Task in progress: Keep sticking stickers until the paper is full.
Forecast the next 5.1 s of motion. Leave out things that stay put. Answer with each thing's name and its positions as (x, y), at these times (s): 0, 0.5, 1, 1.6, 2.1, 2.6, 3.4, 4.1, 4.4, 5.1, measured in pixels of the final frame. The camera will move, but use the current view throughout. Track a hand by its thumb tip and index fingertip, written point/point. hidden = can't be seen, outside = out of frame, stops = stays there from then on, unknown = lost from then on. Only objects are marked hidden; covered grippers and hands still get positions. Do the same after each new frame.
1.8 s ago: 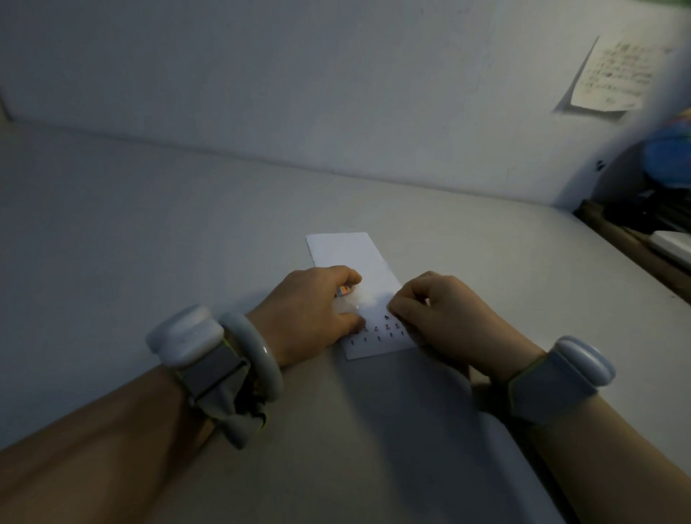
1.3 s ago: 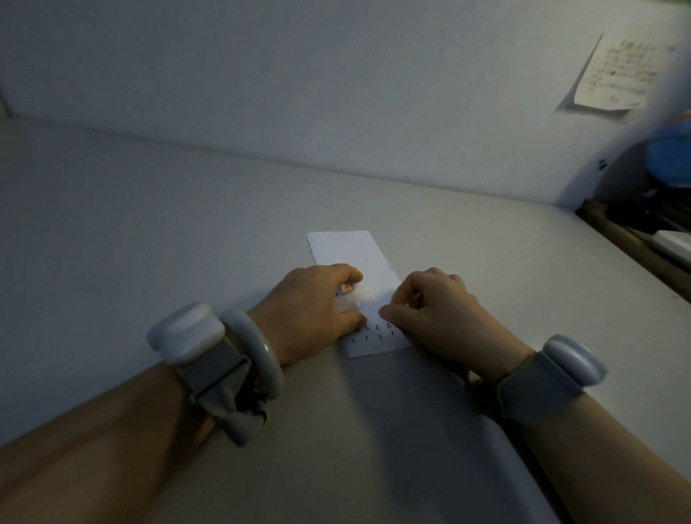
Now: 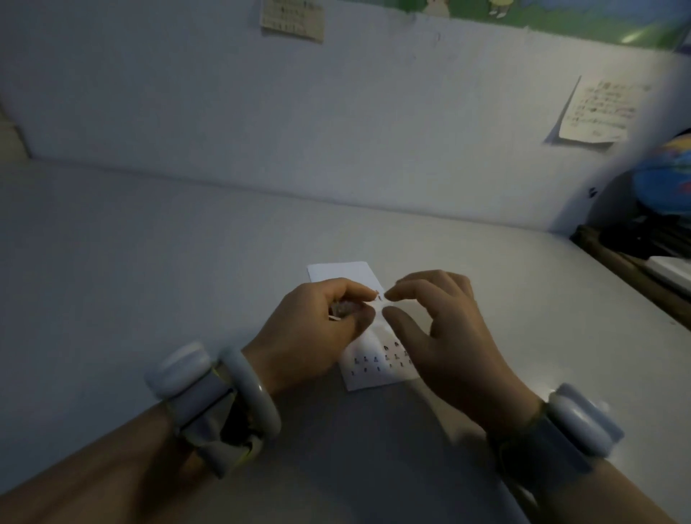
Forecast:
tiny dark sticker: hidden hidden hidden (382, 313) (388, 330) (377, 348) stops
left hand: (376, 308)/(384, 290) (384, 317)/(394, 284) (371, 303)/(398, 293) (369, 304)/(390, 300) (363, 323)/(362, 284) (364, 344)/(363, 288) (364, 345)/(364, 291) (367, 344)/(364, 289) (365, 344)/(363, 290) (371, 319)/(380, 287)
right hand: (385, 305)/(382, 294) (377, 311)/(368, 307) (380, 316)/(378, 322) (380, 311)/(379, 320) (387, 322)/(385, 330) (381, 341)/(379, 351) (370, 339)/(384, 345) (389, 334)/(415, 324) (408, 332)/(431, 322) (375, 310)/(368, 299)

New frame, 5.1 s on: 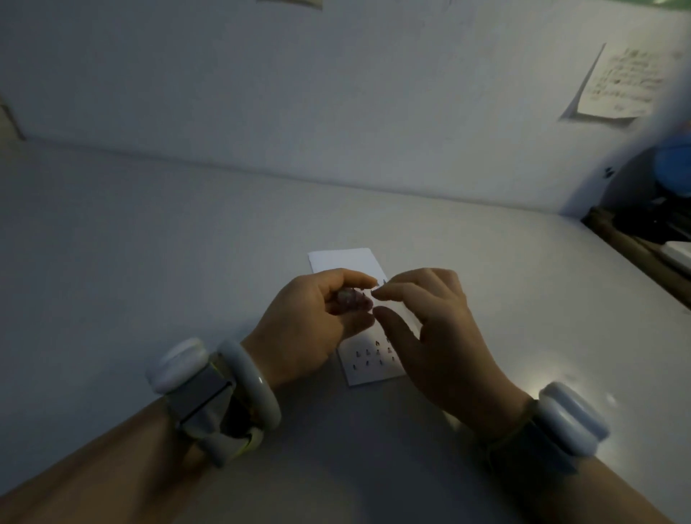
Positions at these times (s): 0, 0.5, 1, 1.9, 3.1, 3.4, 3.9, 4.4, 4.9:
tiny dark sticker: hidden hidden (376, 304) (370, 339) (366, 341) (378, 341) (378, 341) hidden hidden
left hand: (373, 313)/(383, 280) (374, 308)/(388, 283) (367, 300)/(386, 291) (355, 328)/(359, 279) (355, 331)/(360, 285) (356, 333)/(359, 286) (356, 331)/(360, 284) (364, 310)/(371, 280) (375, 327)/(391, 285)
right hand: (377, 305)/(370, 292) (374, 308)/(372, 302) (374, 310)/(373, 306) (370, 335)/(369, 346) (364, 332)/(384, 332) (374, 329)/(389, 332) (383, 331)/(409, 318) (377, 304)/(383, 300) (372, 310)/(366, 305)

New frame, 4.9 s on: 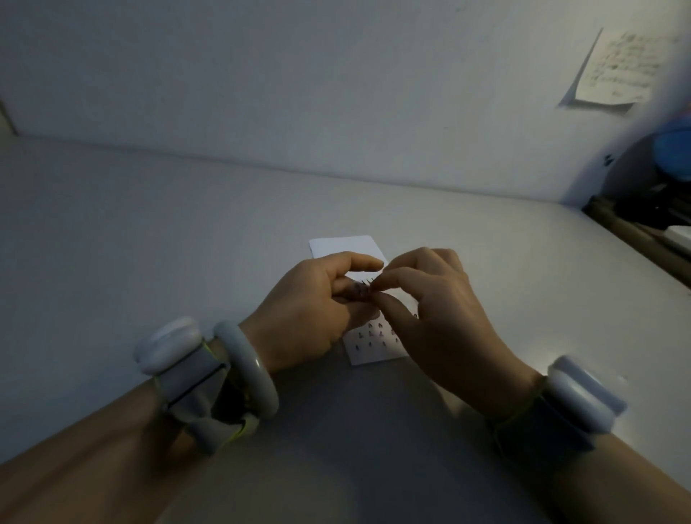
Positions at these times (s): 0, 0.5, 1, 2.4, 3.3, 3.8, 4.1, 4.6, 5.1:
clear plastic sticker sheet: (364, 290) (370, 288) (370, 289) (355, 281) (355, 278) (356, 278) (357, 278) (355, 283) (358, 277)
tiny dark sticker: hidden hidden (375, 292) (374, 311) (362, 325) stops
left hand: (376, 307)/(392, 263) (373, 293)/(391, 265) (374, 286)/(393, 260) (353, 307)/(355, 260) (353, 313)/(356, 260) (353, 314)/(356, 261) (354, 314)/(357, 259) (355, 317)/(355, 262) (364, 293)/(377, 264)
right hand: (373, 290)/(366, 285) (377, 289)/(376, 292) (375, 296)/(378, 298) (373, 307)/(374, 316) (362, 315)/(365, 324) (359, 314)/(364, 321) (359, 317)/(375, 316) (368, 309)/(379, 311) (369, 277)/(363, 270)

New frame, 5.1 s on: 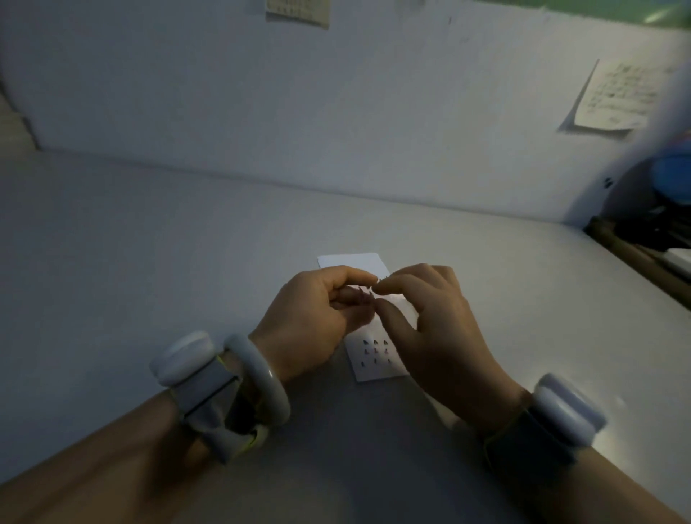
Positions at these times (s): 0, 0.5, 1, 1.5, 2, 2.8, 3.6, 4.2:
clear plastic sticker sheet: (364, 294) (365, 298) (367, 303) (351, 292) (352, 290) (351, 293) (383, 300) (372, 292)
tiny dark sticker: hidden hidden (376, 300) (370, 325) (355, 342) stops
left hand: (369, 310)/(382, 282) (376, 302)/(386, 270) (371, 295)/(388, 286) (347, 295)/(356, 276) (351, 322)/(360, 280) (348, 325)/(356, 284) (379, 298)/(379, 295) (382, 292)/(388, 270)
right hand: (375, 294)/(369, 287) (378, 299)/(366, 301) (381, 299)/(374, 303) (370, 319)/(365, 328) (358, 336)/(357, 349) (356, 330)/(368, 336) (407, 285)/(410, 266) (386, 293)/(387, 274)

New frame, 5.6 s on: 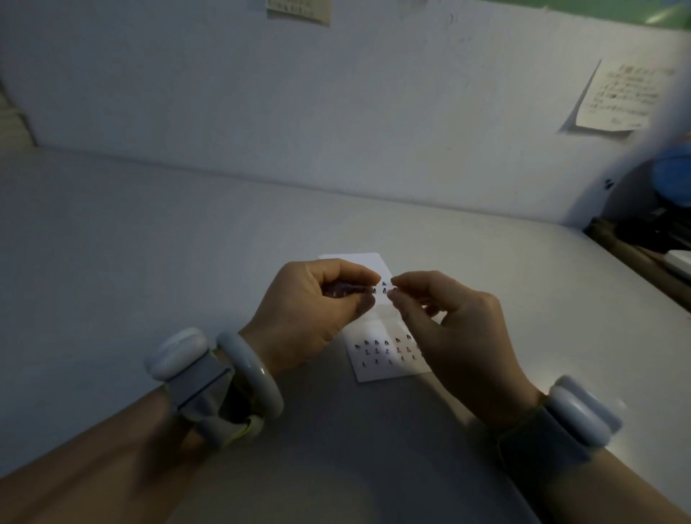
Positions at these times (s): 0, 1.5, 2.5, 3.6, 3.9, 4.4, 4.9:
clear plastic sticker sheet: (374, 294) (383, 299) (365, 308) (362, 311) (360, 307) (370, 295) (374, 300)
tiny dark sticker: (391, 291) (394, 284) (414, 321) stops
left hand: (380, 292)/(388, 274) (378, 294)/(389, 278) (383, 338)/(377, 268) (380, 340)/(372, 274) (385, 330)/(371, 272) (378, 292)/(387, 276) (380, 297)/(391, 291)
right hand: (393, 292)/(386, 278) (406, 287)/(404, 285) (417, 314)/(412, 324) (412, 310)/(422, 300) (424, 306)/(421, 298) (392, 291)/(390, 277) (380, 295)/(378, 284)

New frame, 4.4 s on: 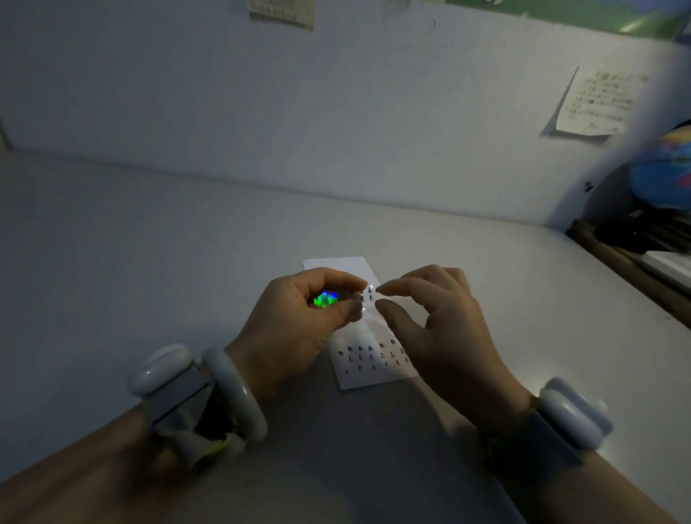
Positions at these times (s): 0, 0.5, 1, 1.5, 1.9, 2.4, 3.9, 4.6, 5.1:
clear plastic sticker sheet: (353, 301) (357, 306) (362, 305) (360, 306) (361, 308) (357, 304) (348, 317) (345, 321) (344, 322)
tiny dark sticker: hidden hidden hidden (374, 301) (374, 304) (382, 297) (384, 332) (397, 327) (401, 331)
left hand: (361, 298)/(370, 281) (363, 303)/(373, 297) (362, 307)/(369, 305) (365, 306)/(366, 299) (365, 303)/(367, 298) (351, 294)/(358, 290) (364, 347)/(361, 283) stops
right hand: (375, 296)/(374, 282) (363, 300)/(362, 289) (363, 302)/(364, 290) (371, 300)/(369, 300) (372, 303)/(374, 310) (382, 293)/(380, 298) (386, 317)/(391, 325) (398, 318)/(410, 326) (399, 317)/(419, 325)

